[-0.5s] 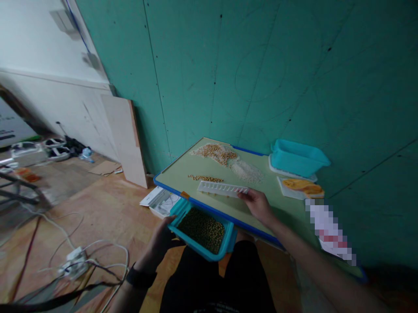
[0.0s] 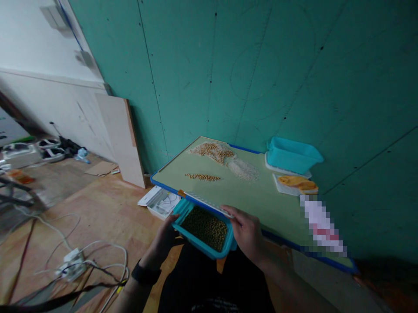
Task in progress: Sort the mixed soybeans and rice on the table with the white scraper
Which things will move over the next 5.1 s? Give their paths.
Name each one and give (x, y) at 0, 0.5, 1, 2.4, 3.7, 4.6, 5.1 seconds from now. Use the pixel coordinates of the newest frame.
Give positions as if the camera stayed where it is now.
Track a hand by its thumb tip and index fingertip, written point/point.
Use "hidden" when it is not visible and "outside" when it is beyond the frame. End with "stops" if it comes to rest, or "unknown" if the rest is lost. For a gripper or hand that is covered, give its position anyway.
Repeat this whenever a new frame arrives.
white slotted scraper: (208, 204) (209, 200) (226, 161) (195, 166) (174, 188) (193, 167) (190, 171)
teal container with beans: (204, 229) (206, 229) (200, 226) (176, 216) (172, 211) (183, 215) (181, 216)
left hand: (179, 215)/(183, 217) (179, 215)/(184, 216) (174, 214)/(178, 217) (148, 203)/(154, 205) (146, 202)/(146, 196) (156, 200)/(161, 198) unknown
right hand: (230, 215)/(218, 208) (227, 209)/(221, 209) (237, 165)/(237, 168) (204, 172)/(206, 177) (191, 195)/(185, 197) (205, 175)/(202, 176) (203, 177)/(200, 179)

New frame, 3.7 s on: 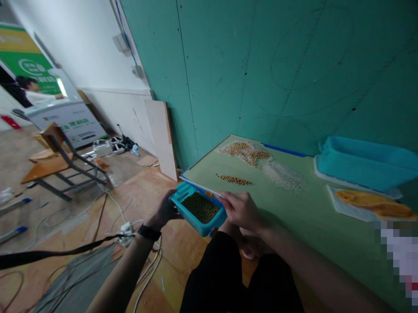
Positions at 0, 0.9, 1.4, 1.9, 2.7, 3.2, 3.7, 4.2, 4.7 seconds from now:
white slotted scraper: (202, 188) (222, 168) (219, 172) (205, 187) (225, 167) (221, 169) (215, 175) (213, 181) (220, 173)
teal container with beans: (199, 209) (209, 216) (208, 216) (207, 216) (206, 216) (206, 216) (205, 216) (201, 213) (206, 219)
small batch of soybeans: (235, 180) (235, 180) (235, 180) (235, 180) (235, 180) (221, 179) (213, 182) hidden hidden
left hand: (177, 197)/(177, 191) (185, 196)/(190, 195) unknown
right hand: (219, 198)/(213, 198) (235, 177)/(231, 178) (232, 180)/(229, 181) (222, 196)/(218, 198) (234, 177)/(233, 179) (232, 179)/(230, 180) (229, 182)/(226, 185) (227, 185)/(227, 190) (234, 179)/(233, 183)

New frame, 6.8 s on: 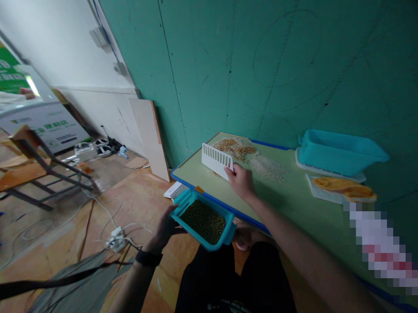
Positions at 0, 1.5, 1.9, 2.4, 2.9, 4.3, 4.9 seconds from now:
white slotted scraper: (217, 161) (208, 168) (207, 171) (208, 171) (217, 175) (215, 178) (242, 161)
small batch of soybeans: (216, 174) (209, 183) (207, 186) (208, 185) (207, 185) hidden (227, 175)
right hand: (226, 168)/(227, 175) (219, 173)/(219, 175) (218, 175)/(218, 178) (219, 175)/(219, 178) (229, 182)/(228, 185) (230, 184)/(227, 187) (256, 168)/(256, 171)

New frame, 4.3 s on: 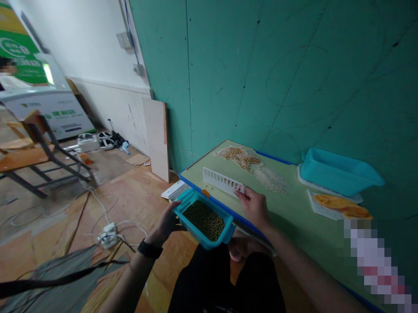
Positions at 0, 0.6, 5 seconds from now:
white slotted scraper: (223, 183) (250, 170) (262, 194)
teal container with beans: (204, 220) (207, 222) (230, 240)
left hand: (181, 205)/(183, 207) (184, 205)/(188, 209) (206, 225)/(207, 225)
right hand: (237, 191)/(234, 193) (263, 179)/(262, 181) (274, 202)/(275, 202)

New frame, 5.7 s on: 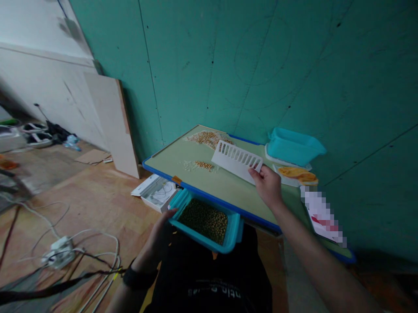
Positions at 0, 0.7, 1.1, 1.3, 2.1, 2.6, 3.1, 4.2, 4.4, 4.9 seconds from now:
white slotted scraper: (236, 162) (232, 167) (229, 166) (227, 167) (224, 176) (220, 188) (214, 178) (216, 158) stops
teal container with beans: (205, 222) (200, 220) (198, 219) (197, 218) (195, 217) (188, 210) (184, 211) (190, 223) stops
left hand: (177, 208)/(180, 212) (173, 209)/(174, 213) (169, 208)/(174, 213) (168, 207)/(173, 210) (166, 205)/(172, 209) (159, 198)/(166, 202) (156, 196)/(163, 199) (158, 221)/(161, 217) (159, 220)/(161, 217) (155, 220)/(158, 217)
right hand: (248, 168)/(249, 173) (245, 172)/(245, 177) (241, 171)/(243, 176) (240, 172)/(241, 177) (238, 183)/(237, 183) (235, 196)/(233, 199) (229, 183)/(228, 185) (226, 162)/(228, 164) stops

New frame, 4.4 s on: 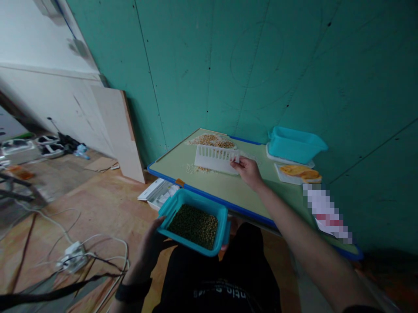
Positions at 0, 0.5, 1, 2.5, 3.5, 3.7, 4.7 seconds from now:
teal container with beans: (194, 224) (193, 224) (193, 224) (195, 214) (196, 225) stops
left hand: (164, 222)/(166, 220) (161, 222)/(164, 219) (160, 220)/(164, 218) (166, 199)/(174, 202) (166, 223)/(166, 218) (166, 220)/(170, 216) (161, 223)/(166, 217)

